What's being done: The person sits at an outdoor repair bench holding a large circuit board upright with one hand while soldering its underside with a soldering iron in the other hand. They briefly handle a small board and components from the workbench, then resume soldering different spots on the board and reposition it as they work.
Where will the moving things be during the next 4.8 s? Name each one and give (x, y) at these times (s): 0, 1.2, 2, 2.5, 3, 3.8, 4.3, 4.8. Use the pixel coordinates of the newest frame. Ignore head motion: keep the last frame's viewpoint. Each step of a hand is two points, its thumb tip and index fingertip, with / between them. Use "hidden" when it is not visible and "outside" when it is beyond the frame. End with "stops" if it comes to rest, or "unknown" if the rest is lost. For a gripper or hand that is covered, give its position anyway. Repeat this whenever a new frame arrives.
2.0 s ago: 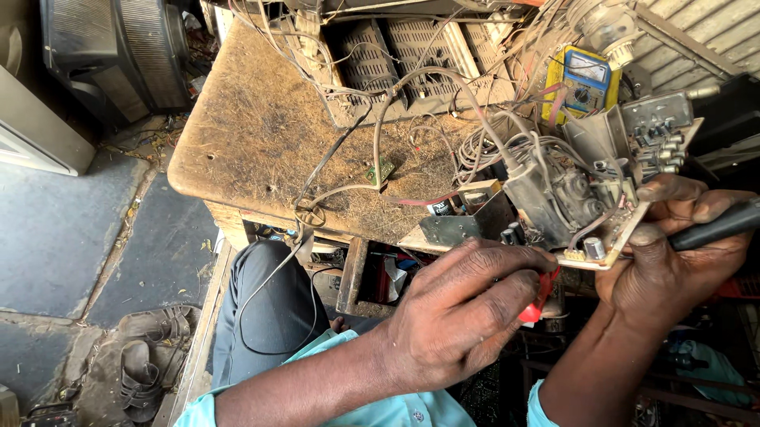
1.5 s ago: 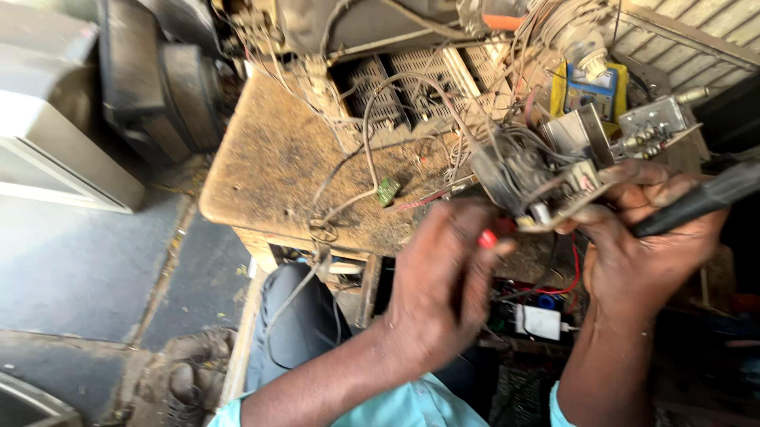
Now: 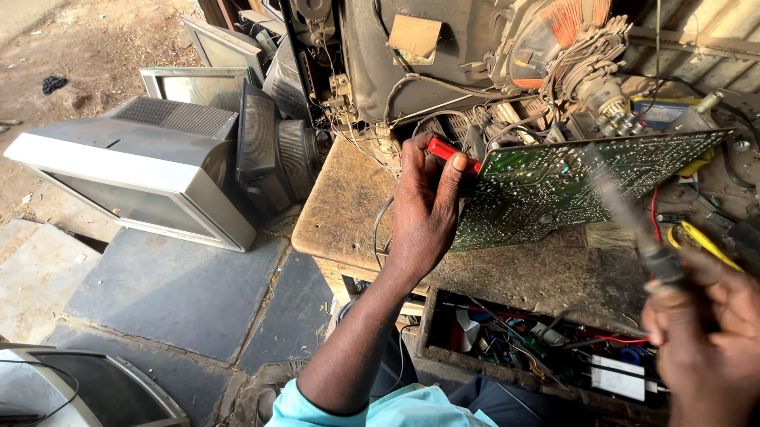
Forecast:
soldering iron with black handle: (647, 243) (574, 241) (557, 251) stops
left hand: (459, 161)/(447, 143) (460, 158)/(449, 154) (462, 158)/(449, 155) (462, 158)/(465, 159) stops
right hand: (670, 288)/(680, 267) (599, 267)/(607, 257) (573, 277)/(585, 266) (579, 277)/(593, 264) (590, 277)/(603, 261) (579, 272)/(593, 256) (589, 276)/(589, 261) (582, 277)/(585, 265)

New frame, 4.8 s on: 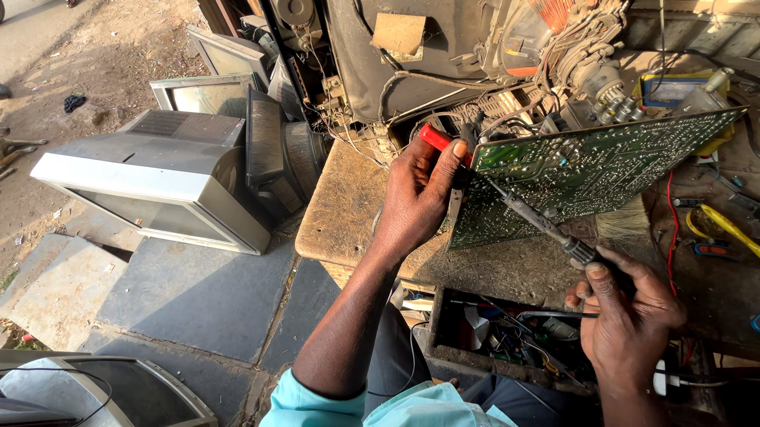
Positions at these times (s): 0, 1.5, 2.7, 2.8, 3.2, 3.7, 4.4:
right hand: (595, 271)/(598, 259) (600, 267)/(610, 249) (585, 268)/(592, 250) (585, 270)/(592, 252) (581, 270)/(586, 252) (598, 276)/(599, 260) (596, 269)/(600, 254)

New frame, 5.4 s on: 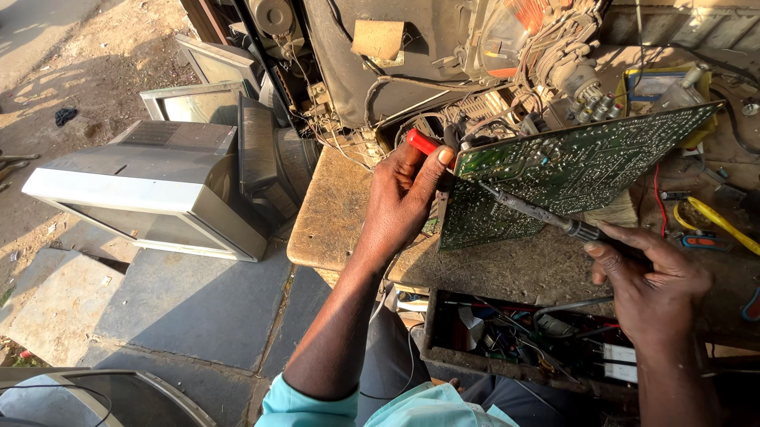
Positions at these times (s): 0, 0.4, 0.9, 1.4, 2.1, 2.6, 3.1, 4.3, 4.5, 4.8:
soldering iron with black handle: (570, 227) (563, 229) (553, 238) (570, 217) (566, 215) (566, 224) (561, 226) (552, 241) stops
left hand: (444, 154)/(449, 162) (445, 152)/(449, 160) (446, 153)/(451, 157) (447, 153)/(453, 161) (450, 151)/(451, 164) (450, 151)/(453, 160) (453, 150)/(445, 167) (445, 149)/(443, 145) stops
right hand: (598, 249)/(606, 226) (584, 252)/(591, 234) (567, 260)/(575, 239) (596, 235)/(604, 212) (588, 228)/(589, 212) (589, 241)/(590, 224) (581, 247)/(584, 231) (568, 264)/(575, 246) (569, 265)/(575, 248) (564, 266)/(568, 248)

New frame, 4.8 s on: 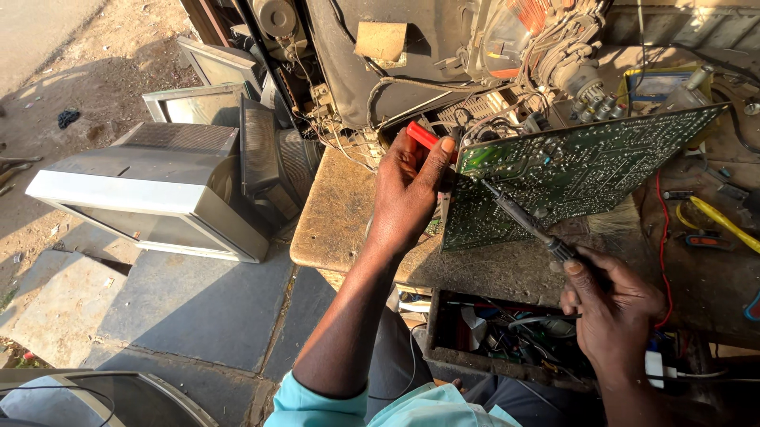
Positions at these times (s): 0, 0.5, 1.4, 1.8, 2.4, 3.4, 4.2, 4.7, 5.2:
soldering iron with black handle: (553, 243) (554, 247) (565, 243) (560, 248) (560, 251) (588, 266) (598, 273) (575, 261) (568, 253)
red-handled screwdriver: (430, 140) (430, 143) (399, 140) (399, 137) (456, 107) (495, 95) (497, 112) (486, 104) (486, 103)
left hand: (448, 140)/(444, 144) (445, 146)/(443, 153) (410, 140)/(417, 133) (417, 138)/(419, 127) (483, 126)/(464, 123) (506, 114)/(489, 94) (502, 119)/(507, 92) (500, 124)/(486, 98) (500, 123)/(487, 97)
right hand: (569, 267)/(573, 249) (577, 275)/(586, 252) (590, 269)/(592, 251) (580, 280)/(592, 259) (586, 282)/(596, 262) (610, 297)/(622, 280) (619, 303)/(631, 289) (601, 292)/(612, 270) (591, 281)/(601, 263)

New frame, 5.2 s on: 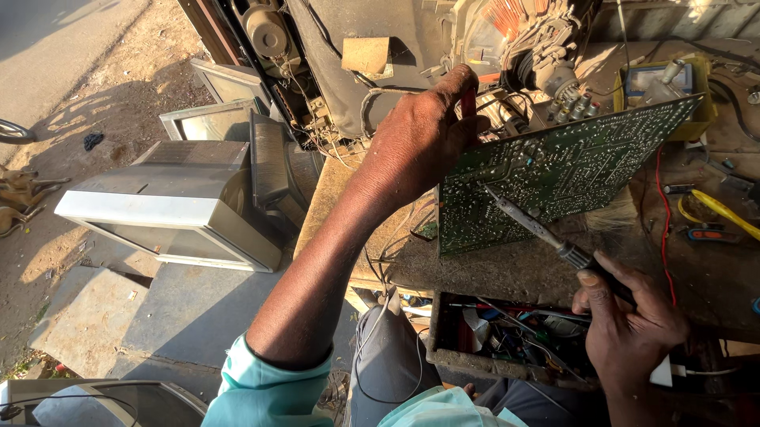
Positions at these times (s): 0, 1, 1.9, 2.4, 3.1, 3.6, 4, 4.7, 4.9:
soldering iron with black handle: (565, 249) (557, 255) (550, 254) (549, 254) (541, 250) (528, 247) (522, 249) (517, 241) (513, 244)
red-handled screwdriver: (469, 104) (467, 107) (468, 108) (469, 108) (470, 109) (471, 110) (475, 114) stops
left hand: (484, 122)/(471, 98) (481, 127)/(465, 107) (482, 128)/(465, 105) (483, 128)/(464, 108) (485, 129)/(468, 107) (485, 131)/(469, 109) (486, 133)/(477, 108) (490, 137)/(486, 99) (486, 139)/(491, 98)
right hand: (590, 276)/(599, 258) (575, 290)/(596, 274) (563, 297)/(576, 280) (564, 300)/(576, 281) (563, 305)/(568, 282) (550, 296)/(544, 275) (545, 303)/(537, 280) (549, 308)/(532, 268) (541, 304)/(526, 269)

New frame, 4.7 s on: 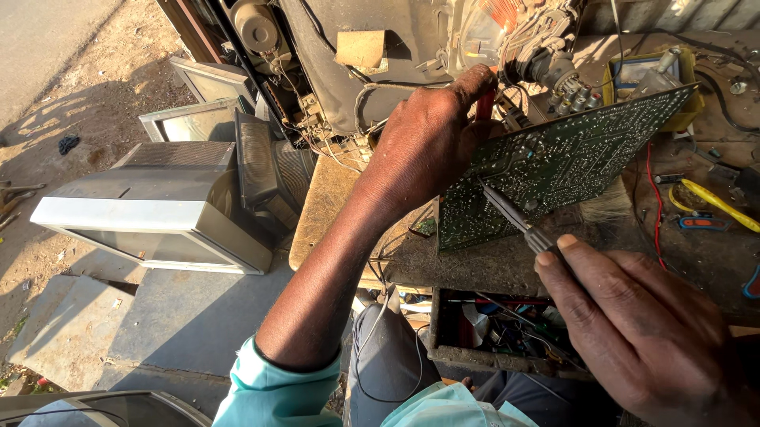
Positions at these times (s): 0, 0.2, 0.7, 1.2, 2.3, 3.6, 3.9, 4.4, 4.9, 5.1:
soldering iron with black handle: (531, 234) (527, 237) (528, 238) (532, 234) (534, 236) (539, 235) (542, 237) (543, 245) (549, 246) (553, 249)
red-handled screwdriver: (484, 106) (485, 106) (482, 99) (472, 99) (474, 103) (470, 107) (471, 102) (468, 104) (462, 103) (461, 104)
left hand: (497, 127)/(492, 87) (492, 129)/(497, 86) (487, 123)/(488, 86) (490, 118)/(464, 116) (497, 123)/(485, 94) (488, 127)/(463, 119) (492, 124)/(463, 123) (488, 123)/(461, 129) (485, 120)/(461, 134) (487, 118)/(464, 134)
right hand: (565, 301)/(549, 261) (557, 298)/(543, 262) (558, 296)/(549, 264) (560, 293)/(550, 264) (570, 307)/(557, 271) (564, 292)/(563, 262) (563, 292)/(568, 264) (565, 303)/(570, 276) (567, 301)/(578, 274) (572, 302)/(581, 272)

